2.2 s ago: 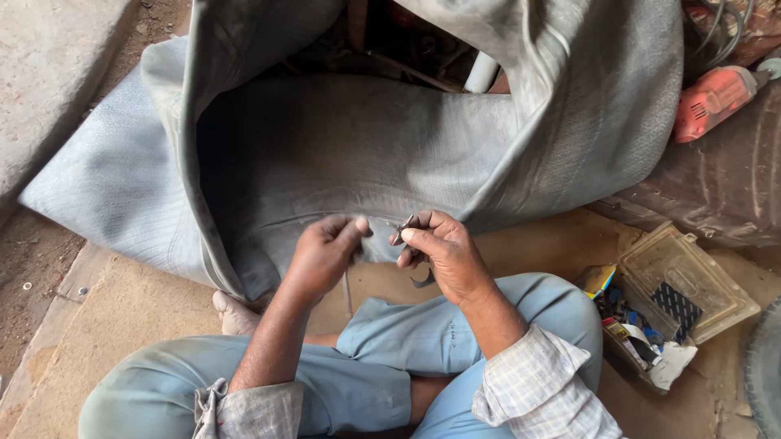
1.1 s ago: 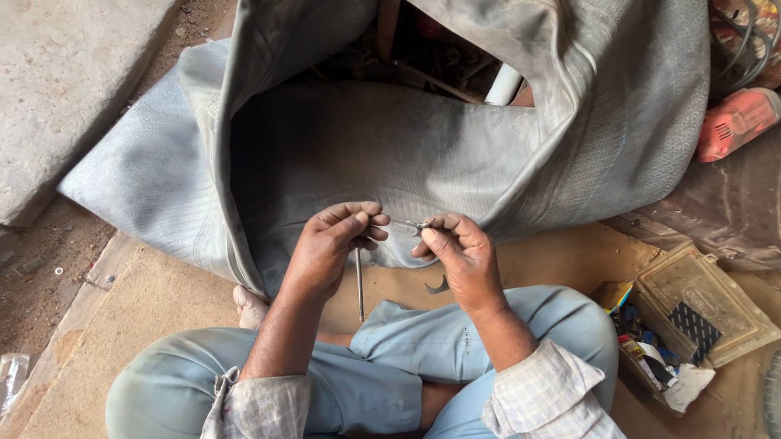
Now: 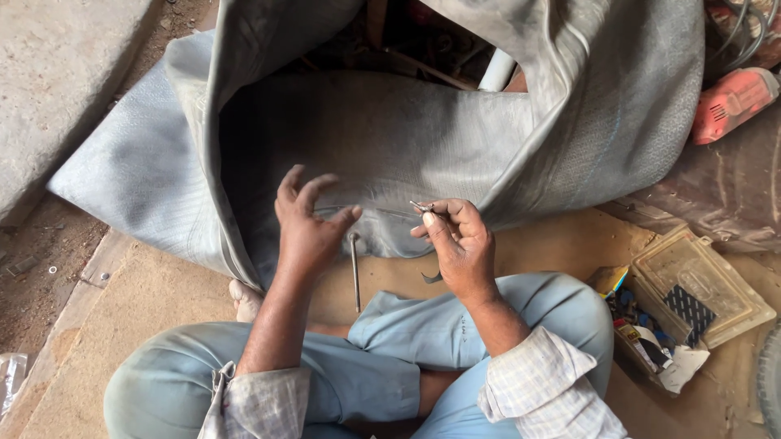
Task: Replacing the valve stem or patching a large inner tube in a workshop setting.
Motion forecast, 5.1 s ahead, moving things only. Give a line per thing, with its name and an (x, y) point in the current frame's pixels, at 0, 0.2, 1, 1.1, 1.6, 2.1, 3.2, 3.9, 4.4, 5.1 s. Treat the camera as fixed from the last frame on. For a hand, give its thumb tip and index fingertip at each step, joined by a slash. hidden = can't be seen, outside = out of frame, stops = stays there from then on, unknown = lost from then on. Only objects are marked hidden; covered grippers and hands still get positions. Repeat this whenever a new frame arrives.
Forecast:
small cross-shaped metal valve tool: (422, 209) (424, 210) (428, 212) (435, 205) (433, 206) (428, 215) (397, 232) (397, 239) (413, 241) (423, 233)
long metal valve stem: (355, 272) (355, 272) (355, 272) (355, 272) (355, 272) (370, 266) (380, 240) (381, 242) (384, 236) (388, 238)
left hand: (349, 196)/(331, 207) (320, 178)/(347, 204) (379, 234)/(365, 225) (377, 212)/(385, 208) (312, 188)/(336, 181) (384, 276)/(385, 268) (395, 234)/(400, 223) (397, 233)/(408, 232) (410, 236)/(415, 234) (420, 238)/(418, 232)
right hand: (431, 216)/(431, 210) (432, 217)/(432, 212) (436, 217)/(436, 212) (439, 214)/(439, 209) (442, 214)/(441, 209) (439, 216)/(435, 211) (403, 237)/(402, 226) (400, 245)/(405, 236) (413, 245)/(421, 242) (433, 243)/(428, 226)

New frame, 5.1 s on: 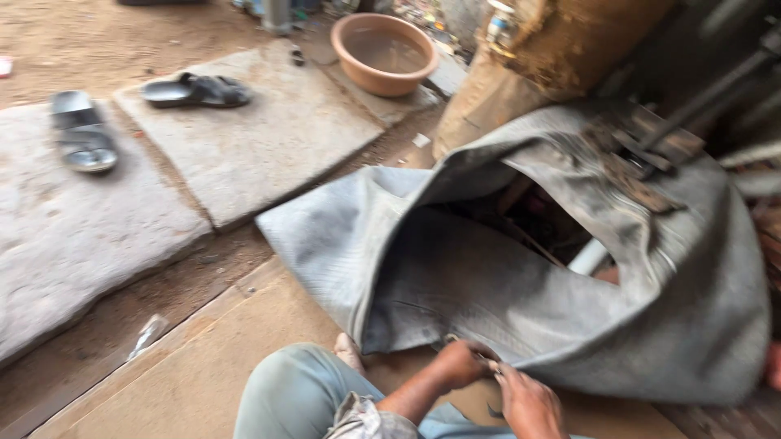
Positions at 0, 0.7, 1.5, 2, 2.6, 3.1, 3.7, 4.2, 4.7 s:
left hand: (496, 367)/(493, 362) (497, 371)/(501, 366) (497, 373)/(500, 368) (498, 373)/(499, 366) (493, 378)/(494, 373) (495, 367)/(495, 356) (495, 334)/(478, 339) stops
right hand: (502, 378)/(501, 361) (499, 370)/(503, 362) (504, 379)/(509, 375) unknown

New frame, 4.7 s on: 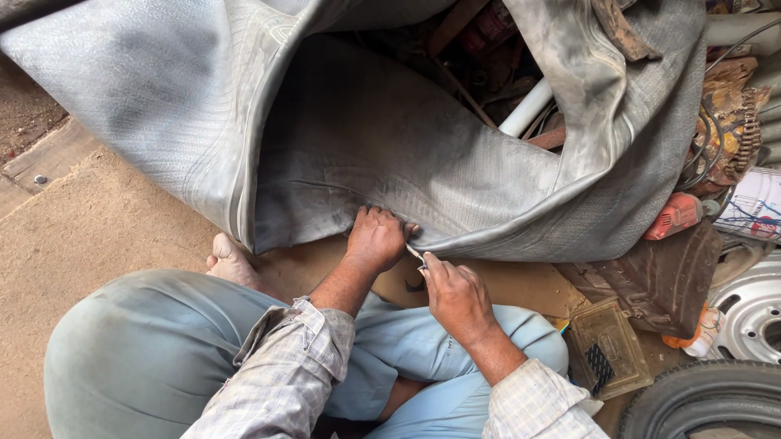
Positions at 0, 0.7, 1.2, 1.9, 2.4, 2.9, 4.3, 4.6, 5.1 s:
right hand: (424, 273)/(428, 255) (417, 264)/(423, 256) (416, 256)/(416, 263) (427, 248)/(416, 260) (428, 274)/(438, 244) (423, 271)/(424, 253) (420, 263)/(428, 263) (419, 262)/(432, 268) (414, 257)/(426, 262)

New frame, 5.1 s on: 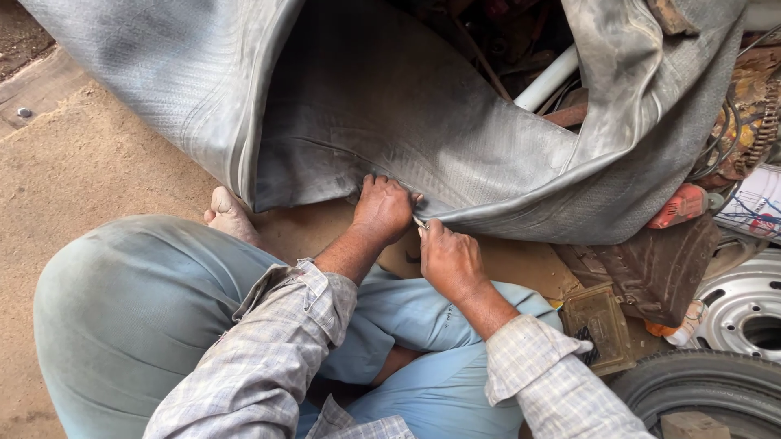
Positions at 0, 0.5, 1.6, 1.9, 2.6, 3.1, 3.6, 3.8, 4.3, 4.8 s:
small cross-shaped metal valve tool: (425, 228) (421, 231) (488, 207) (493, 205) (462, 219) (448, 211) (458, 207) (453, 208) (461, 210) (441, 217)
long metal valve stem: (415, 219) (409, 222) (360, 212) (360, 212) (360, 212) (351, 209) (391, 196) (393, 191) (384, 173) (384, 168)
left hand: (421, 197)/(398, 201) (417, 200)/(395, 201) (481, 320)/(485, 297) (345, 304)/(352, 286) (523, 437)/(528, 395) (359, 259)/(362, 214) (405, 203)/(403, 193) (408, 198)/(405, 186) (401, 179)/(390, 160) (400, 153)/(391, 145)
right hand: (420, 232)/(431, 237) (425, 232)/(421, 248) (486, 202)/(471, 208) (492, 201)/(485, 206) (461, 214)/(449, 215) (450, 216)/(443, 204) (463, 210)/(452, 203) (456, 213)/(446, 205) (463, 210)/(456, 201) (447, 218)/(438, 206)

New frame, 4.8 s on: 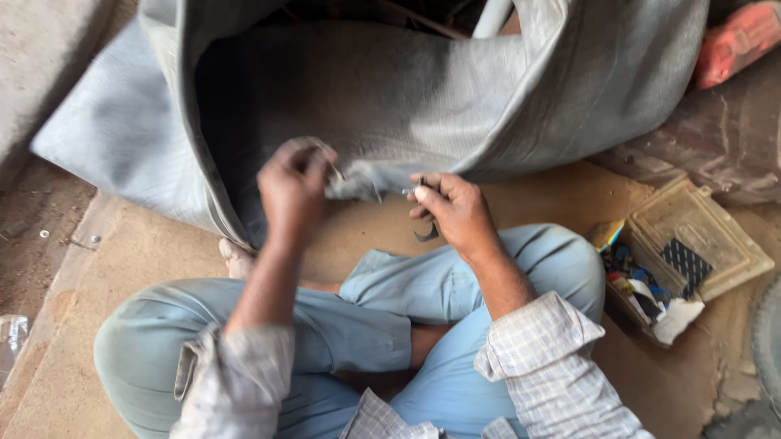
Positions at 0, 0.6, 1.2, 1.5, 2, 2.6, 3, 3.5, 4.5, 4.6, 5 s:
small cross-shaped metal valve tool: (416, 190) (422, 177) (395, 179) (394, 176) (391, 180) (395, 189) (396, 190) (394, 183) (397, 188) (399, 189) (390, 191)
long metal valve stem: (334, 169) (364, 189) (380, 179) (384, 177) (382, 179) (389, 185) stops
left hand: (331, 152)/(324, 147) (360, 172)/(364, 170) (388, 181)/(385, 169) (392, 182)/(386, 170) (395, 185)/(395, 172) (398, 187)/(402, 177) (396, 188)/(402, 176) (390, 183)/(395, 176) (393, 188)/(398, 178) stops
right hand: (419, 189)/(411, 180) (427, 178)/(426, 171) (406, 186)/(410, 175) (403, 183)/(409, 174) (397, 188)/(401, 179) (398, 199)/(403, 165) (393, 208)/(397, 167) (395, 207)/(401, 160) (386, 208)/(406, 170) (385, 208)/(407, 171) (393, 195)/(398, 187)

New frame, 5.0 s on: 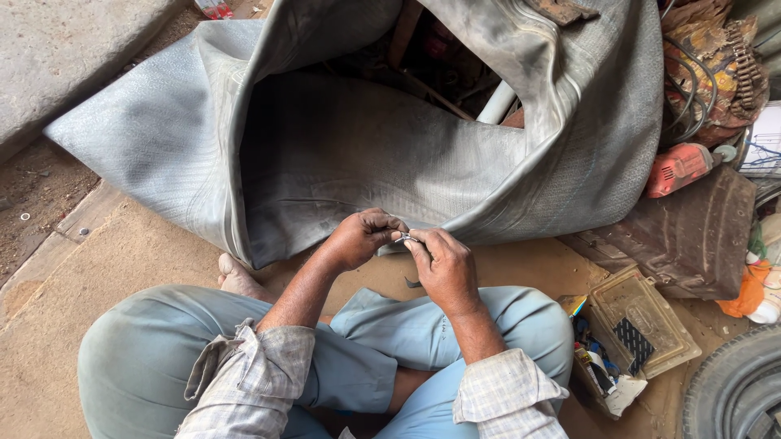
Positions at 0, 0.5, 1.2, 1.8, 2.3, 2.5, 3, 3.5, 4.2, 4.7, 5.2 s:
right hand: (407, 241)/(413, 235) (407, 237)/(413, 236) (404, 255)/(410, 214) (405, 259)/(408, 217) (407, 247)/(404, 236) (403, 247)/(400, 235) (402, 246)/(402, 236) (399, 246)/(401, 236) (400, 241)/(406, 235) (395, 237)/(403, 232) (395, 234)/(403, 234)

